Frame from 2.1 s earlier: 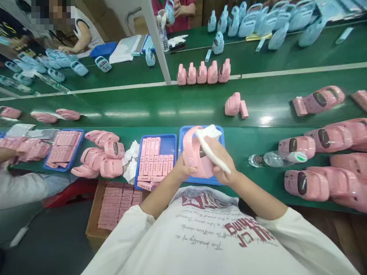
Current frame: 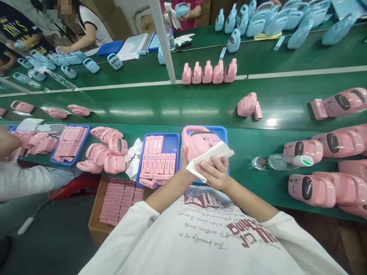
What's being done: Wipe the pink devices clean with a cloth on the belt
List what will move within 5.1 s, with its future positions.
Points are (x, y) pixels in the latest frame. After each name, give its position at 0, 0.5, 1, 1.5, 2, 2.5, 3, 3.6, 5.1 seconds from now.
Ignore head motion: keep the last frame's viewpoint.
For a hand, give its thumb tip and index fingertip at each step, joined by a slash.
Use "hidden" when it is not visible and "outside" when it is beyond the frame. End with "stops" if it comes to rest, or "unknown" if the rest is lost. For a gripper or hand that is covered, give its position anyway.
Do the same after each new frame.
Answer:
white cloth: (211, 158) (229, 133) (249, 137) (265, 137) (275, 143) outside (358, 200) (239, 155) (249, 139)
pink rounded device with handle: hidden (206, 146) (238, 141) (253, 146) (259, 144) stops
pink rectangular stick device: hidden hidden (170, 146) (165, 142) (206, 146) hidden hidden (222, 168) (221, 150)
right hand: (199, 174)/(190, 170) (226, 141)/(217, 134) (240, 139)/(247, 142) (258, 138)/(256, 140) (291, 138)/(279, 137) outside outside/(366, 200) (233, 172)/(228, 160) (257, 152)/(242, 131)

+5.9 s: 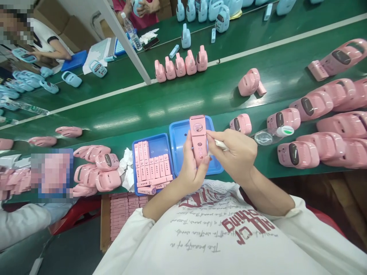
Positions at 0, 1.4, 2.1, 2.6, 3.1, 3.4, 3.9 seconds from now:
white cloth: (220, 144) (198, 141) (231, 123) (218, 142) (187, 164) (209, 134) (218, 143)
pink rectangular stick device: (199, 141) (195, 148) (198, 146) (183, 145) (184, 138) (192, 142) (205, 131)
left hand: (208, 159)/(192, 131) (164, 142)/(202, 143) (192, 141)/(204, 145) (175, 139)/(192, 136) (175, 133)/(194, 136) (188, 134)/(196, 140) (194, 131)/(193, 131)
right hand: (210, 137)/(203, 137) (199, 161)/(183, 152) (231, 129)/(220, 113) (226, 145)/(216, 134) (192, 179)/(178, 170) (211, 137)/(204, 136) (223, 134)/(221, 137)

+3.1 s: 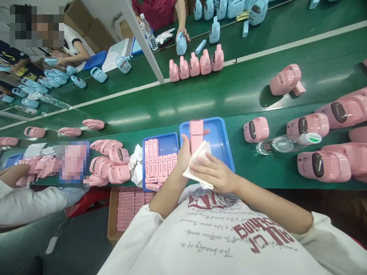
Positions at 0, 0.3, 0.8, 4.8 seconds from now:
white cloth: (198, 164) (222, 135) (230, 145) (320, 136)
pink rectangular stick device: (197, 137) (204, 142) (213, 130) (213, 130)
left hand: (188, 132)/(207, 136) (200, 134)/(207, 141) (205, 132)/(203, 131) (202, 141)/(209, 144)
right hand: (202, 179)/(188, 169) (225, 138)/(216, 137) (236, 136)/(234, 139) (318, 139)/(315, 140)

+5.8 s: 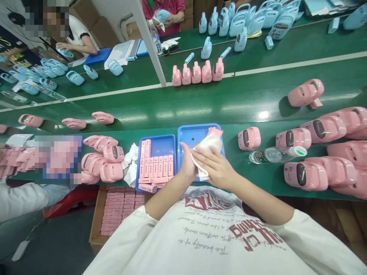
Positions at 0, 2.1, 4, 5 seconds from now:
white cloth: (206, 153) (202, 150) (210, 109) (309, 195)
pink rounded device with handle: (249, 138) (249, 138) (201, 109) (217, 105)
pink rectangular stick device: (212, 137) (199, 137) (199, 111) (199, 111)
left hand: (181, 141)/(214, 144) (193, 131)/(204, 142) (152, 148)/(146, 148) unknown
right hand: (203, 166)/(193, 152) (202, 159)/(201, 141) (210, 106)/(209, 104) (322, 188)/(323, 184)

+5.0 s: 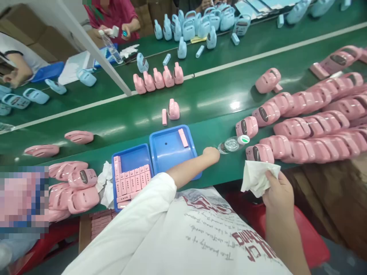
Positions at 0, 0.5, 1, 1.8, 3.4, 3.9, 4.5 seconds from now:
white cloth: (258, 176) (253, 179) (253, 180) (238, 138) hidden hidden (214, 130)
pink rectangular stick device: hidden hidden hidden (162, 155) (120, 193) (119, 192) (129, 190)
clear plastic bottle: (233, 144) (233, 144) (233, 144) (228, 147) hidden hidden (207, 156)
right hand: (264, 169)/(266, 165) (259, 170)/(256, 168) (257, 172)/(256, 168) (240, 139)/(241, 135) unknown

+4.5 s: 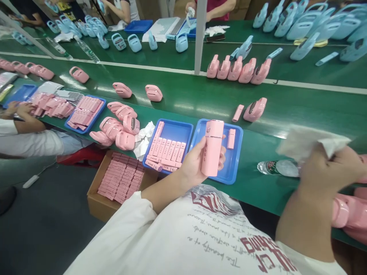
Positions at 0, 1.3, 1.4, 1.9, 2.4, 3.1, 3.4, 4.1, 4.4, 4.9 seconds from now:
white cloth: (310, 144) (272, 137) (269, 137) (221, 145) (253, 142) (221, 141) (221, 162) (244, 163) (254, 162) (319, 186)
pink rectangular stick device: (212, 148) (221, 143) (222, 145) (220, 130) (218, 140) (218, 155) (210, 144) (223, 136) stops
pink rectangular stick device: (159, 130) (159, 130) (159, 130) (159, 130) (159, 130) (159, 130) (159, 130) (158, 131) (165, 121) hidden
left hand: (207, 134)/(225, 138) (230, 138)/(223, 137) (232, 139)/(224, 137) (202, 126)/(228, 123) (217, 130)/(219, 124) (207, 131)/(226, 134) (215, 141)/(215, 138) (173, 127)/(168, 123) (169, 124)/(166, 121) (261, 163)/(261, 162)

